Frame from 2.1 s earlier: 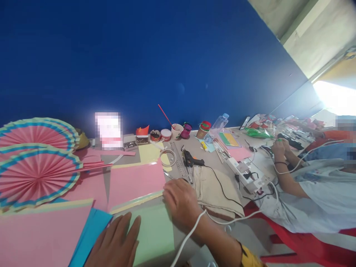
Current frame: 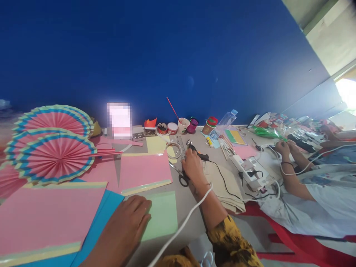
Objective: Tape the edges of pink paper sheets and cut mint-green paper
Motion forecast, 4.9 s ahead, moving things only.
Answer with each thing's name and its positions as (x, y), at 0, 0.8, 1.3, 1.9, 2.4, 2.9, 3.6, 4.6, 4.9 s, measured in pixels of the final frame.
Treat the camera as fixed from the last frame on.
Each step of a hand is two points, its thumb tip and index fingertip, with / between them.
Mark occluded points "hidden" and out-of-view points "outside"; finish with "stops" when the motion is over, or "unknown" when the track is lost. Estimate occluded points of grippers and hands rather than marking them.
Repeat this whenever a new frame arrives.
clear plastic ruler: (181, 148) (147, 208) (154, 204) (157, 200) (157, 199) (157, 202) (156, 202) (155, 201) (144, 203)
black pen: hidden (162, 201) (173, 188) (158, 214) (170, 202) (172, 205) (170, 205) (184, 181) (155, 188)
left hand: (147, 211)/(151, 212) (128, 220)/(134, 209) (132, 216)/(139, 216) (134, 220)/(143, 209) (137, 225)/(152, 208) (136, 228)/(151, 211) stops
right hand: (186, 160)/(186, 154) (173, 206)/(170, 215) (175, 202)/(174, 202) (172, 231)/(167, 233) (175, 222)/(169, 219) (177, 224)/(171, 222) (178, 224)/(171, 225) (186, 182)/(181, 182) (150, 188)/(150, 191)

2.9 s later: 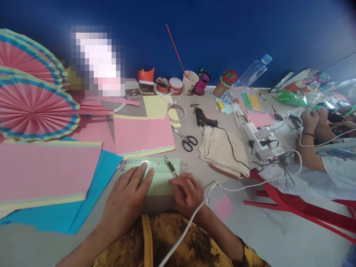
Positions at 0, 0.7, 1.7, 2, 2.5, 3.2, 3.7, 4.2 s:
clear plastic ruler: (155, 166) (154, 165) (154, 164) (144, 165) (137, 165) (152, 165) (156, 165) (156, 165)
black pen: (172, 169) (171, 169) (186, 147) (150, 153) (139, 152) (166, 150) (194, 152) (202, 153)
right hand: (178, 185)/(171, 184) (178, 186)/(172, 186) (188, 148)/(183, 147) (146, 152)/(146, 154) (136, 151)/(135, 154) (164, 148)/(164, 154) (191, 150)/(191, 155) (201, 148)/(199, 154)

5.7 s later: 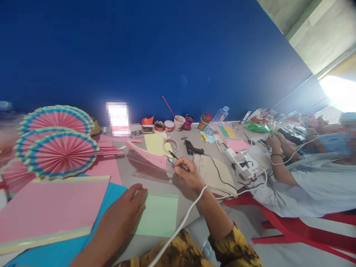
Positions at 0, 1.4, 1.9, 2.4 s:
clear plastic ruler: (155, 159) (169, 148) (170, 145) (168, 141)
black pen: (178, 159) (178, 144) (176, 138) (173, 142)
small pink sheet with taped edges: (149, 155) (137, 158) (141, 164) (147, 166)
left hand: (139, 202)/(145, 196) (138, 182)/(143, 176) (147, 185)/(148, 188) (148, 197)/(156, 194)
right hand: (175, 168)/(178, 168) (177, 143)/(177, 147) (172, 150)/(172, 146) (174, 157)/(172, 159)

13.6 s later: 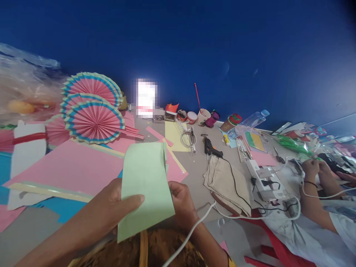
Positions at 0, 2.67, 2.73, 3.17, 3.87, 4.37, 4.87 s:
black-handled scissors: (166, 165) (170, 186) (170, 186) (173, 176) (170, 188) (196, 171) (196, 172)
mint-green paper strip: hidden hidden hidden (162, 154) (162, 170) (141, 195) (136, 219)
right hand: (159, 196)/(163, 200) (160, 190)/(166, 196) (160, 190)/(165, 196) (164, 185)/(170, 191) (165, 202)/(165, 204) (193, 179)/(198, 172) (196, 179)/(202, 181)

